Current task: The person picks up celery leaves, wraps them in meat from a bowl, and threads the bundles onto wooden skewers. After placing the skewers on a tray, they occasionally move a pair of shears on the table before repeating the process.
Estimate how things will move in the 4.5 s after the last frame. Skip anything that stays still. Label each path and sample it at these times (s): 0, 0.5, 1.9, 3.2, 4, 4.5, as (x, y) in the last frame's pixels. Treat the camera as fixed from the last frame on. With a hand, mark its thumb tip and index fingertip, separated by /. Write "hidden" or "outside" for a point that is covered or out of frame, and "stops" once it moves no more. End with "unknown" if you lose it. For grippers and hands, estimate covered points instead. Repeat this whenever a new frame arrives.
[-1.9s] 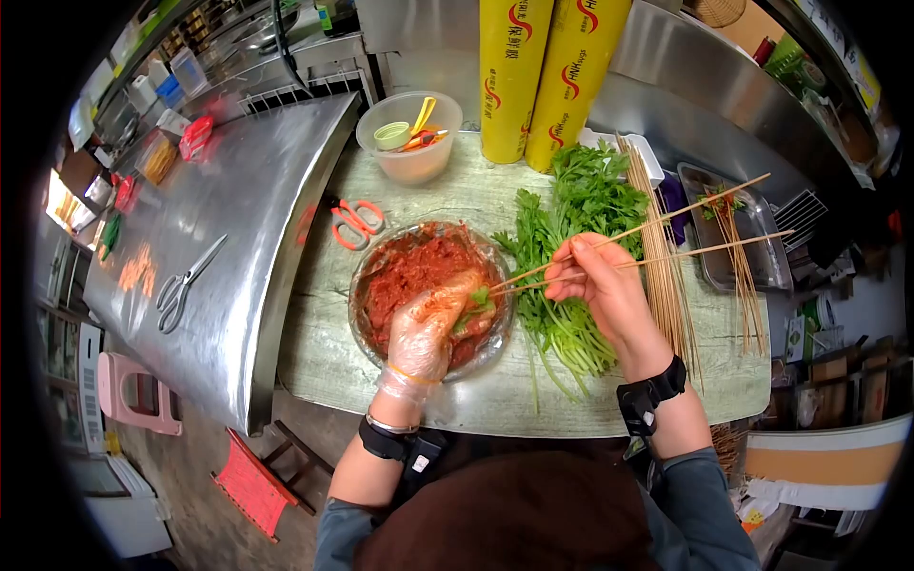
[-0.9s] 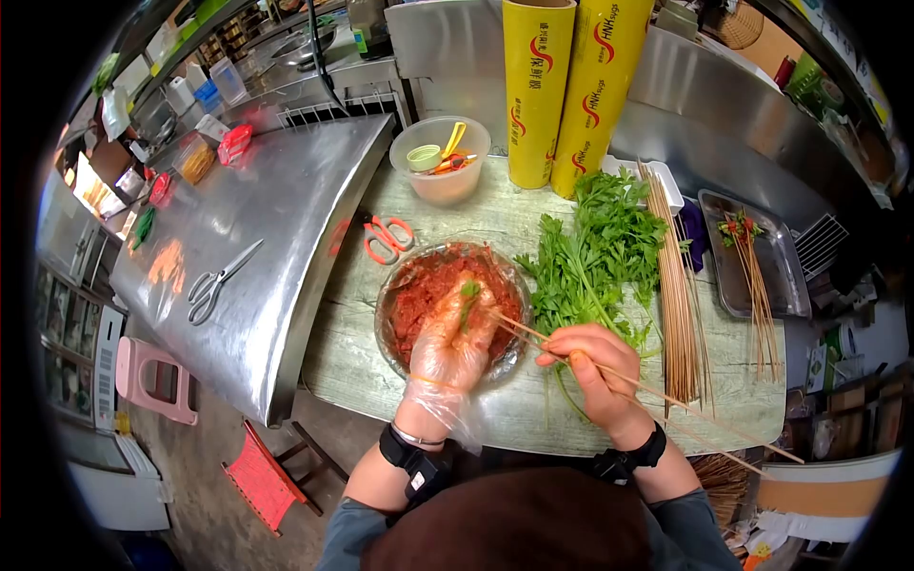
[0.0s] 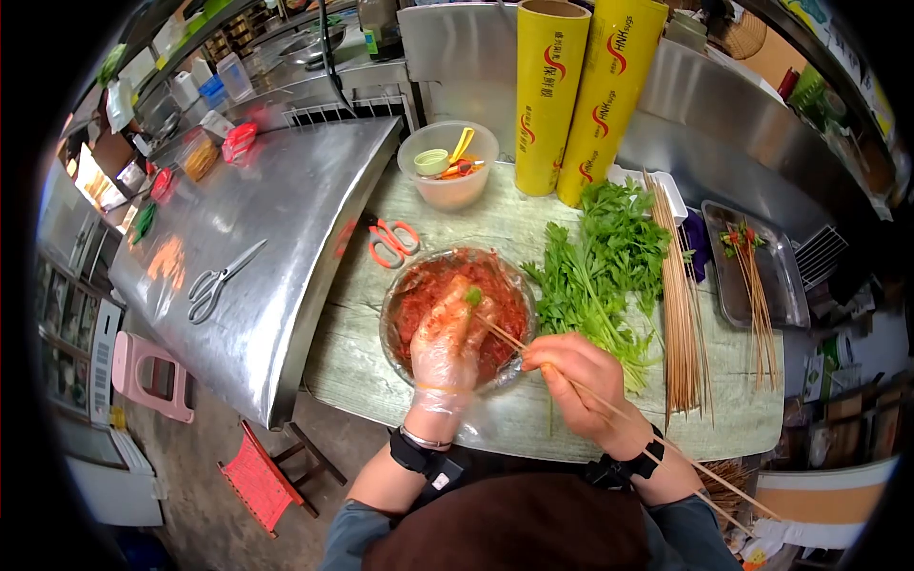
pair of wooden skewers: (623, 415) (605, 450) hidden hidden hidden hidden
leafy celery stalk: hidden hidden hidden (593, 340) (644, 318) (659, 307)
left hand: (458, 307)/(459, 285) (459, 307)/(459, 287) (431, 305)/(421, 274) (435, 309)/(430, 283) stops
right hand: (543, 367)/(534, 357) (498, 347)/(493, 332) (643, 308)/(639, 304) (602, 350)/(609, 348) (660, 313)/(649, 306) (659, 314)/(655, 306)

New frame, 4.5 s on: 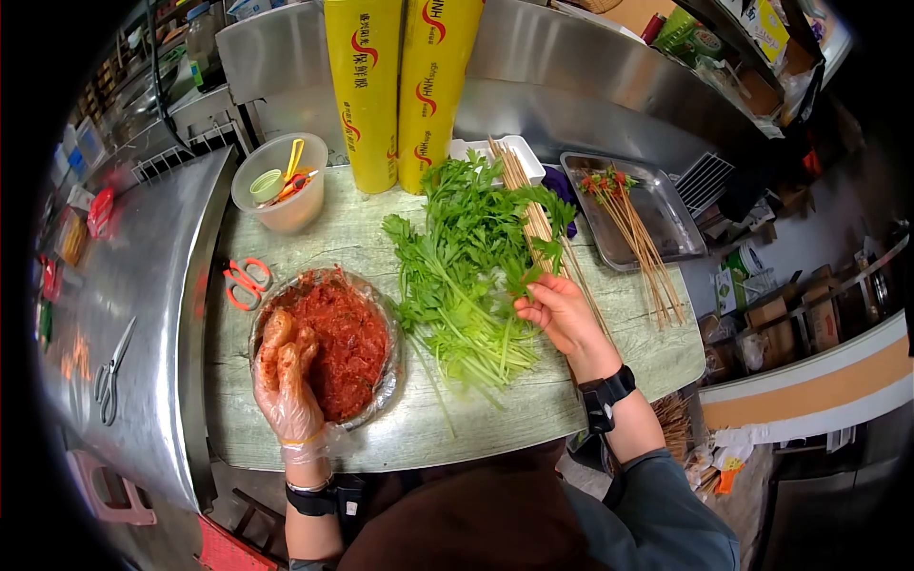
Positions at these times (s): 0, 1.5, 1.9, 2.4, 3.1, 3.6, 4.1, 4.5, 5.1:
small celery sprig: hidden hidden hidden hidden (453, 357) (423, 358) (422, 388) (411, 412) (412, 412)
leafy celery stalk: (527, 278) (506, 304) (504, 312) (474, 333) hidden hidden hidden hidden hidden
left hand: (288, 347)/(280, 321) (287, 348)/(283, 322) (286, 348)/(282, 322) (302, 347)/(297, 322) (437, 374)/(434, 353) (403, 368)/(400, 350) (283, 381)/(268, 348) (265, 372)/(262, 363) (285, 350)/(281, 340)
right hand: (529, 286)/(523, 279) (517, 301)/(510, 298) (520, 316)/(510, 308) (497, 346)/(497, 335) (442, 365)/(451, 360) (422, 370)/(421, 355) (435, 394)/(436, 387) (431, 412)/(432, 407) (432, 411)/(433, 405)

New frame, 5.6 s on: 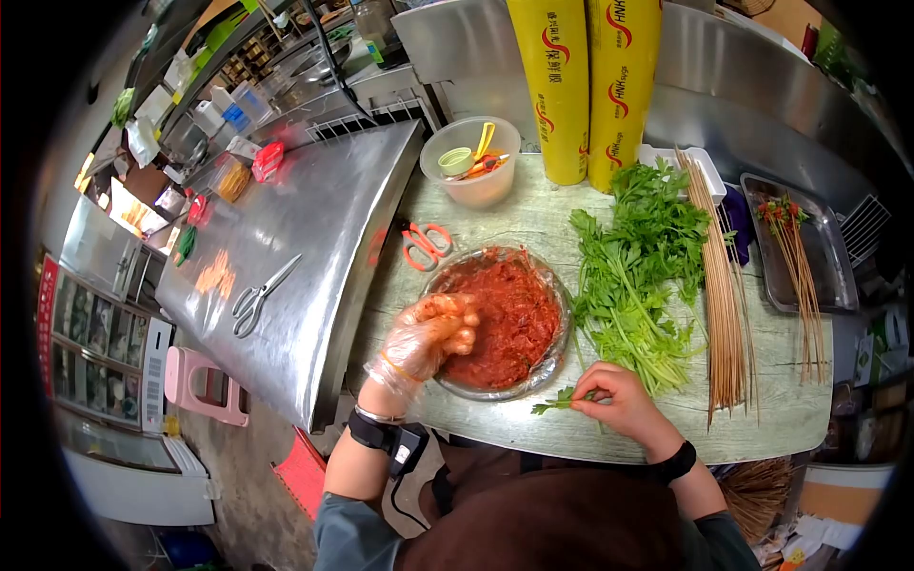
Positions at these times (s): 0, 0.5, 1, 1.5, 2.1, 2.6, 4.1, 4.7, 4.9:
piece of red marinated meat: hidden hidden hidden hidden hidden hidden (451, 309) (469, 305) (471, 309)
left hand: (457, 315)/(461, 312) (459, 309)/(469, 301) (463, 315)/(471, 301) (445, 292)/(461, 294) (456, 305)/(449, 254) (494, 319)/(495, 301) (448, 320)/(461, 307) (466, 311)/(471, 313) (467, 307)/(473, 322)

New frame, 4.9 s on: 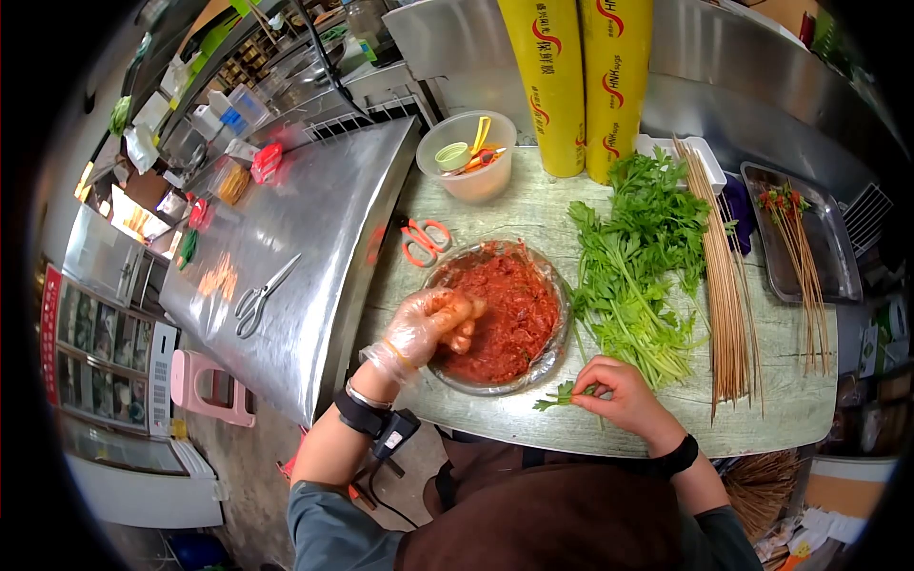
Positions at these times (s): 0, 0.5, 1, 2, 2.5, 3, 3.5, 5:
pair of wooden skewers: hidden hidden hidden hidden hidden (770, 272) (629, 298) (670, 264)
small celery sprig: (560, 397) (560, 397) (560, 404) (539, 328) (536, 327) (532, 321) (498, 296) (531, 306)
piece of red marinated meat: (468, 304) (474, 303) (480, 300) (519, 320) (517, 316) (512, 313) (482, 299) (519, 311)
left hand: (465, 302)/(471, 317) (469, 308)/(484, 310) (474, 303)/(486, 297) (519, 337)/(522, 319) (516, 335)/(521, 317) (509, 329)/(514, 305) (479, 310)/(480, 286) (506, 321)/(519, 297)
right hand: (577, 400)/(580, 394) (578, 400)/(580, 394) (577, 408)/(579, 401) (582, 307)/(585, 291) (738, 296)/(746, 293) (756, 295)/(751, 296) (591, 325)/(589, 311) (615, 261)/(599, 277)

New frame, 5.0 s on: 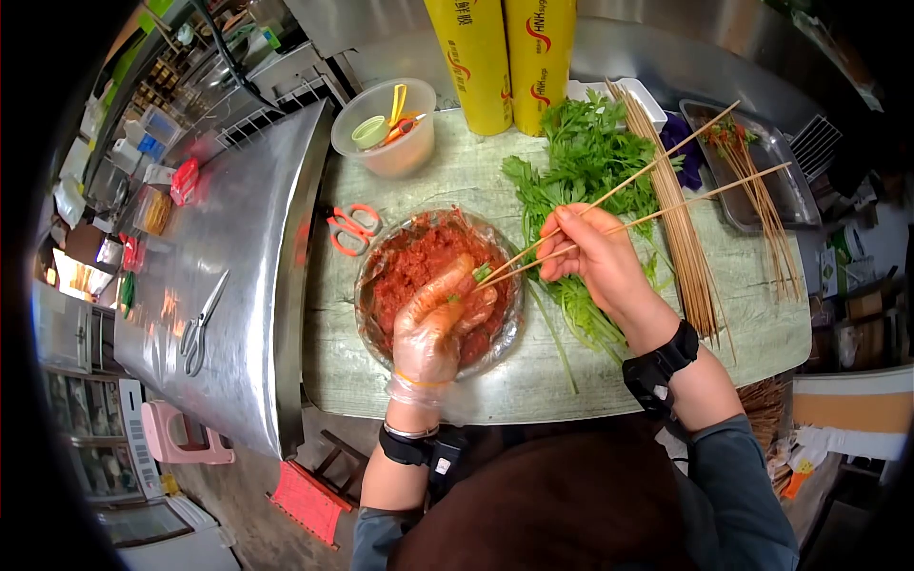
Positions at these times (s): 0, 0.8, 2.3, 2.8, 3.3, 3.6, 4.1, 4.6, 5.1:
pair of wooden skewers: (628, 206) (625, 302) (617, 425) (637, 289) hidden hidden hidden hidden hidden
small celery sprig: (478, 276) (425, 262) (427, 262) (446, 267) hidden hidden hidden hidden hidden
piece of red marinated meat: (467, 284) (423, 276) (423, 276) (434, 273) hidden hidden hidden hidden hidden
bunch of meat and celery skewers: (756, 194) (756, 194) (756, 194) (756, 194) (756, 194) (758, 185) (775, 181) (782, 189) (784, 197)
left hand: (454, 298)/(463, 269) (409, 286)/(415, 253) (410, 288)/(413, 258) (385, 289)/(374, 254) (399, 293)/(378, 257) (418, 296)/(400, 265) (406, 293)/(392, 261) (406, 288)/(395, 259) (403, 292)/(400, 263)
right hand: (565, 211)/(549, 231) (554, 283)/(529, 296) (470, 333)/(456, 317) (659, 292)/(636, 283) (779, 202)/(766, 189) (782, 235)/(796, 221) (800, 265)/(803, 257) (798, 239)/(812, 228) (589, 281)/(594, 272)

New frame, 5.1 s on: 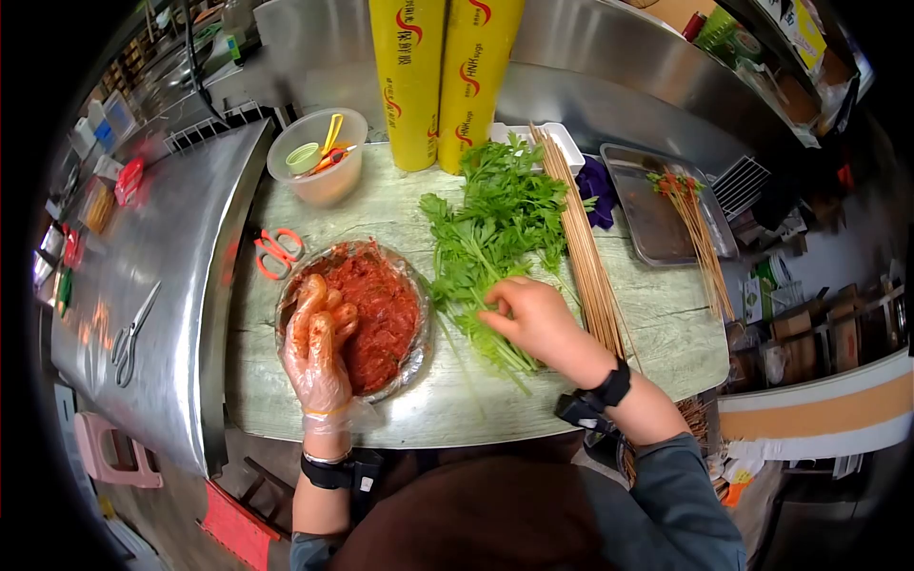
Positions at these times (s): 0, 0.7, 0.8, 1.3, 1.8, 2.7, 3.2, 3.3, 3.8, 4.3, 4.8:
pale leafy celery stalk: hidden (506, 319) (544, 299) (562, 298) (545, 297) (651, 287) (552, 265) (548, 267) (537, 262) (527, 308) (540, 280)
right hand: (493, 312)/(498, 304) (512, 320)/(508, 312) (553, 300)/(543, 287) (561, 292)/(548, 286) (579, 276)/(563, 273) (697, 352)/(657, 391) (554, 279)/(533, 269) (549, 280)/(529, 270) (543, 281)/(527, 278) (533, 308)/(538, 304) (555, 287)/(557, 275)

